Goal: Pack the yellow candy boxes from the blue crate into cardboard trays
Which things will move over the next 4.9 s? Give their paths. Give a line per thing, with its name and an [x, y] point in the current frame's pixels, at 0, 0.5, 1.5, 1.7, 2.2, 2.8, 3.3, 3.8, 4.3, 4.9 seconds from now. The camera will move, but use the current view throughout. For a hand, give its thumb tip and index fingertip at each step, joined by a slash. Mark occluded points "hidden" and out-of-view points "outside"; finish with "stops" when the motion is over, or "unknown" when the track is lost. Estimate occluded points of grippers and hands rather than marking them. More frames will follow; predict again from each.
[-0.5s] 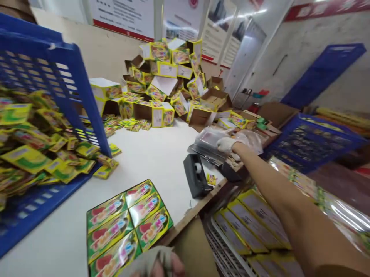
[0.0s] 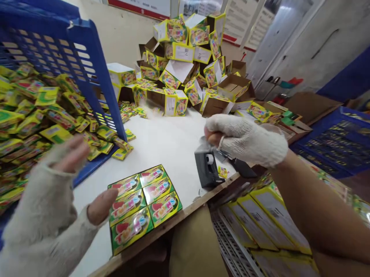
yellow cardboard tray filled with candy boxes: [143, 206] [143, 206] [144, 204] [146, 201] [145, 201] [144, 200] [144, 200] [144, 199] [144, 198] [159, 169]
clear plastic cover sheet: [194, 146] [133, 176] [141, 204] [141, 201] [139, 199] [140, 201] [142, 200] [141, 200] [141, 197] [155, 167]
right hand: [214, 135]/[215, 137] [152, 158]/[152, 159] [178, 204]/[171, 204] [186, 206]/[181, 208] [217, 172]/[218, 178] [220, 193]/[227, 201] [175, 186]/[183, 185] [170, 190]/[176, 187] [214, 178]/[213, 181] [220, 174]/[222, 178]

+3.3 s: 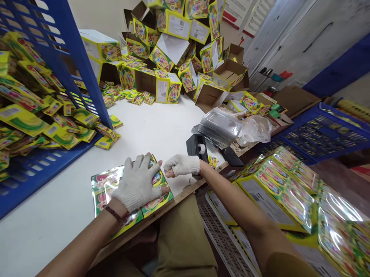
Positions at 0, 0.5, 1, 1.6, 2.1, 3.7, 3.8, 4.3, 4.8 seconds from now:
yellow cardboard tray filled with candy boxes: [132, 192] [132, 192] [131, 190] [148, 160] [147, 161] [147, 164] [145, 167] [147, 156] [149, 155]
clear plastic cover sheet: [131, 191] [130, 191] [129, 188] [144, 157] [144, 159] [146, 162] [145, 164] [146, 154] [146, 153]
left hand: [166, 187]/[161, 162] [160, 174]/[161, 163] [128, 234]/[146, 214] [152, 186]/[160, 182] [150, 187]/[153, 188] unknown
right hand: [166, 176]/[175, 175] [161, 179]/[167, 176] [205, 167]/[204, 170] [211, 163]/[213, 168] [208, 177]/[211, 184] [167, 157]/[171, 149] [170, 164]/[169, 155] [210, 160]/[209, 167] [213, 176]/[214, 185]

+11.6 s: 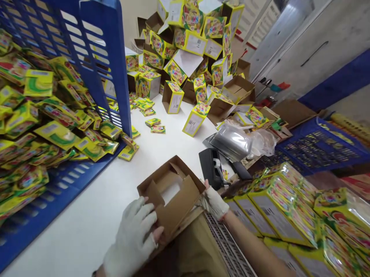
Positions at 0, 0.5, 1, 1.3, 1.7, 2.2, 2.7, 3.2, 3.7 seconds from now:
empty yellow cardboard tray with white bottom flaps: [171, 196] [164, 190] [163, 195] [166, 196] [154, 185] [154, 197] [155, 200] [153, 207] [157, 202]
left hand: [154, 217]/[154, 212] [165, 188]/[162, 189] [168, 193]/[166, 197] [154, 178]/[155, 174] [97, 206]/[103, 189] [147, 195]/[134, 177] [146, 195]/[138, 181] [145, 196]/[136, 182] [146, 199]/[139, 185]
right hand: [201, 177]/[189, 179] [178, 195]/[173, 193] [178, 201]/[175, 197] [177, 206]/[173, 194] [181, 189]/[174, 186] [173, 185]/[167, 179] unknown

